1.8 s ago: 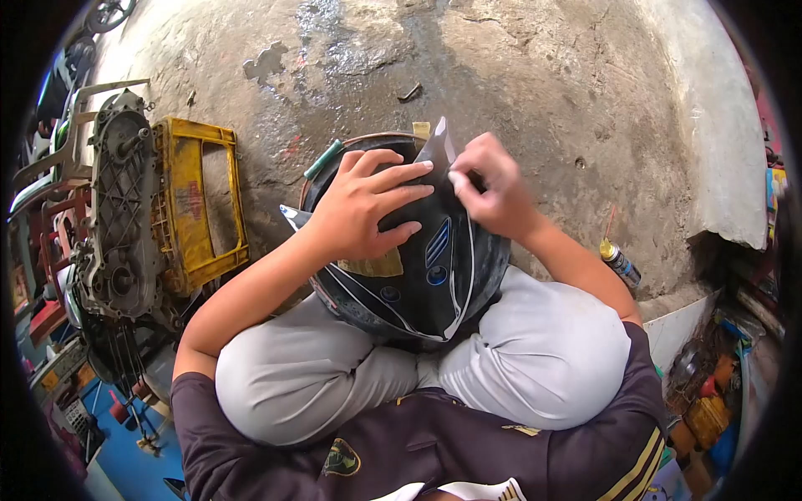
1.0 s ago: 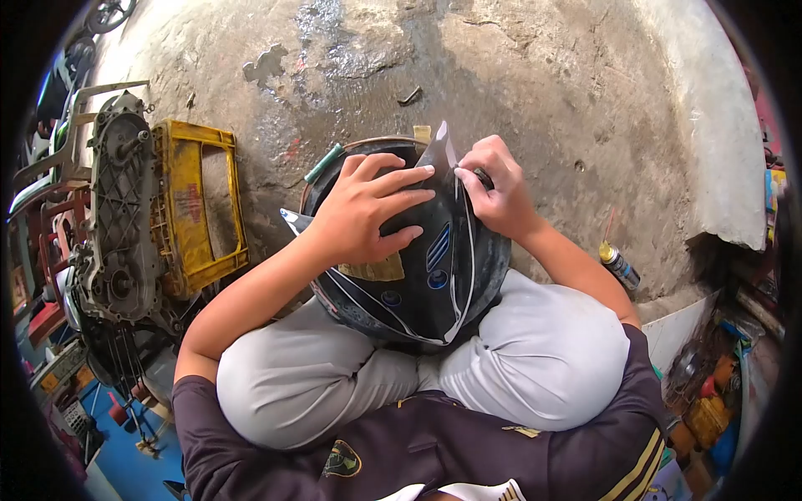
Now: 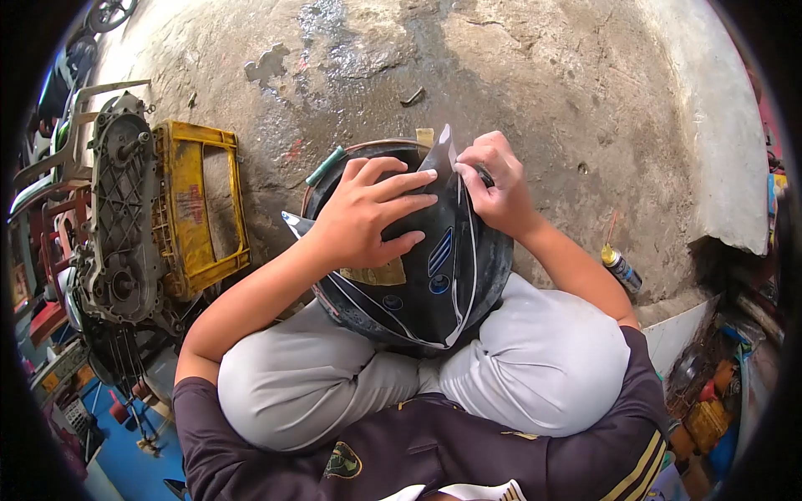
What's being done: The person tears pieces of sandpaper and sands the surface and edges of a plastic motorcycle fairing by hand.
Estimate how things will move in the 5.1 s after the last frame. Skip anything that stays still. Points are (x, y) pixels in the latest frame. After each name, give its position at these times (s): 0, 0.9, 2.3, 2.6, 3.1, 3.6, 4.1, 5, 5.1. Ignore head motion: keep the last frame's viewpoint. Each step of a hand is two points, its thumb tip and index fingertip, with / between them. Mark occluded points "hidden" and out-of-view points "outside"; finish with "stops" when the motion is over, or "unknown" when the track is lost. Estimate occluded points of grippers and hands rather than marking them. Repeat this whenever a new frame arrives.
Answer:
right hand: (465, 165)/(464, 160) (468, 171)/(460, 164) (468, 187)/(460, 186) (472, 180)/(464, 173) (474, 182)/(465, 173) (472, 183)/(454, 177) (468, 182)/(452, 172) (470, 176)/(458, 168) (466, 180)/(455, 176)

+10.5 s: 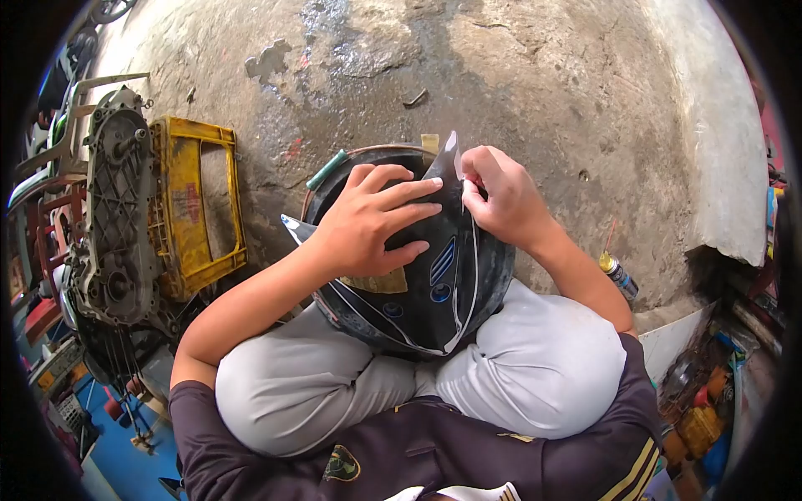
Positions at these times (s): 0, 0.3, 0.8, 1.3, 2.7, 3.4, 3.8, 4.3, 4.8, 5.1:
small folded piece of sandpaper: (464, 179) (467, 176) (462, 179) (464, 181) (549, 164) (626, 481) hidden outside outside outside
left hand: (414, 244)/(437, 210) (414, 244)/(438, 209) (416, 246)/(436, 209) (414, 244)/(437, 209) (417, 248)/(439, 212) outside unknown
right hand: (473, 181)/(471, 166) (475, 181)/(472, 166) (471, 185)/(466, 168) (470, 189)/(464, 174) (552, 169)/(579, 132) (636, 498)/(699, 443) unknown

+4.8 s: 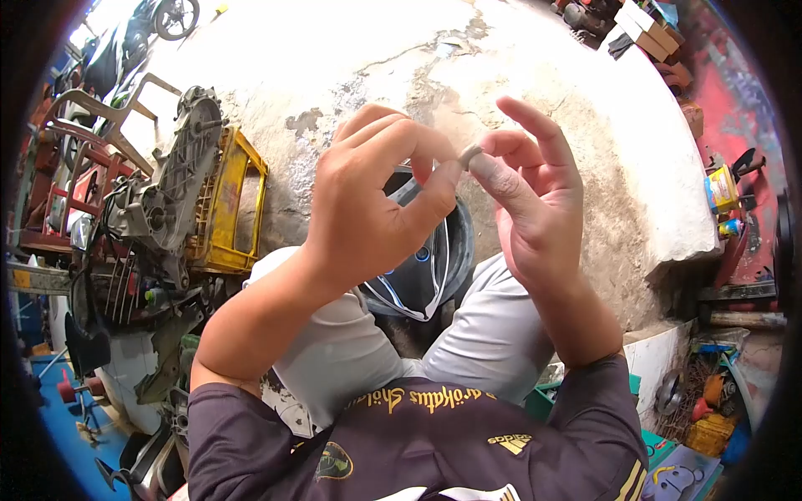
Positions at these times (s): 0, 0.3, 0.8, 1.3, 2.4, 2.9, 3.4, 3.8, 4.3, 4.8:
small folded piece of sandpaper: (469, 155) (464, 163) (466, 161) (462, 166) (458, 172) (460, 179) (459, 171) (455, 175) (456, 179) (453, 182)
left hand: (439, 168)/(437, 162) (441, 171)/(433, 165) (439, 176)/(438, 158) (447, 184)/(448, 157) (435, 182)/(435, 168) (438, 186)/(439, 175) (438, 182)/(438, 172) (439, 177)/(439, 176) (441, 176)/(446, 183) (436, 175)/(446, 184)
right hand: (476, 166)/(490, 104) (473, 179)/(472, 148) (472, 181)/(471, 154) (472, 179)/(473, 162) (468, 179)/(462, 174) (469, 183)/(461, 181) (467, 184)/(470, 170) (468, 184)/(473, 169) (468, 187)/(473, 177) (471, 187)/(470, 178)

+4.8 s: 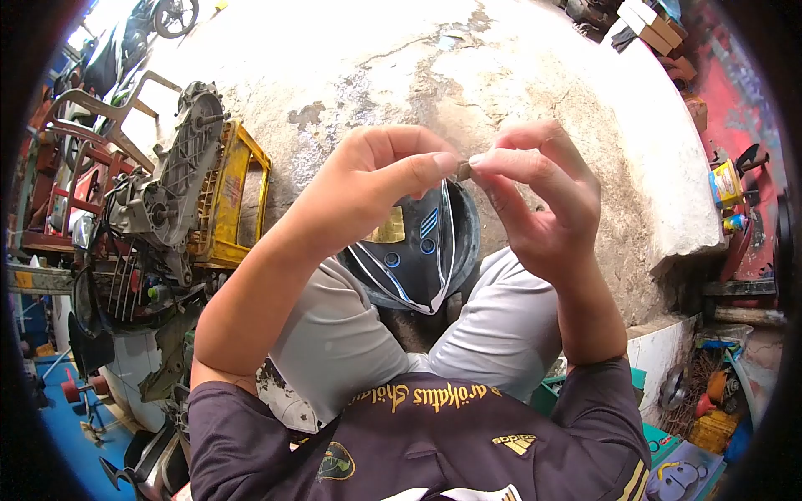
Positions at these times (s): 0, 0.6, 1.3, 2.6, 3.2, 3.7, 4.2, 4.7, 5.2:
left hand: (445, 163)/(454, 172) (441, 157)/(448, 170) (449, 163)/(448, 161) (438, 157)/(431, 155) (452, 170)/(449, 173) (453, 174)/(450, 174) (441, 159)/(445, 161) (444, 170)/(443, 169) (449, 166)/(450, 171)
right hand: (480, 175)/(480, 165) (477, 183)/(475, 175) (481, 172)/(487, 166) (481, 176)/(486, 171) (482, 173)/(489, 148) (476, 178)/(522, 103) (473, 183)/(494, 115) (474, 183)/(489, 117) (476, 182)/(491, 123)

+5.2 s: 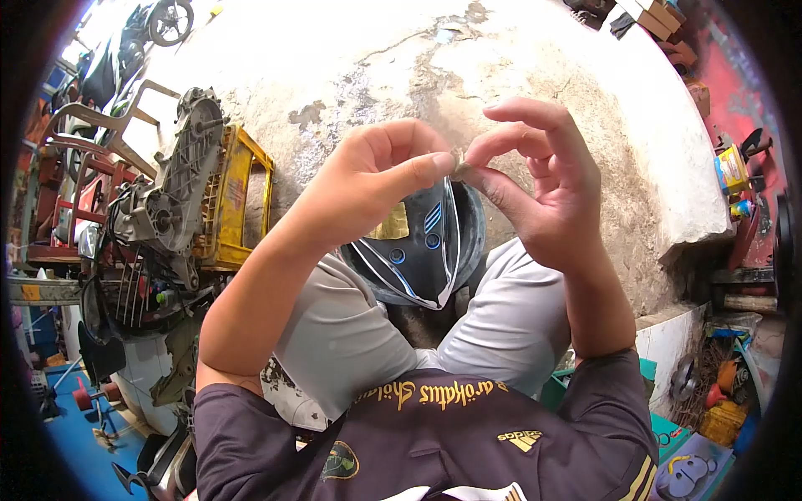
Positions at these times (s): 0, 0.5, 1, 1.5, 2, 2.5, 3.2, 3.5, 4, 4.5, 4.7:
small folded piece of sandpaper: (460, 165) (463, 167) (463, 162) (468, 151) (467, 155) (460, 151) (452, 142) (484, 128) (467, 142) (446, 160) (444, 148)
left hand: (444, 159)/(447, 164) (447, 167)/(446, 167) (448, 167)/(451, 168) (447, 172)/(442, 148) (452, 177)/(451, 150) (448, 168)/(442, 148) (438, 159)/(431, 147) (415, 175)/(417, 131) (399, 209)/(424, 171) (410, 220)/(429, 189) (410, 220)/(429, 189)
right hand: (473, 175)/(484, 113) (474, 173)/(475, 108) (475, 170)/(477, 103) (484, 162)/(492, 101) (483, 166)/(488, 107) (477, 162)/(471, 145) (464, 153)/(460, 147) (491, 127)/(487, 124) (466, 142)/(464, 140) (451, 159)/(448, 158) (449, 149)/(447, 148)

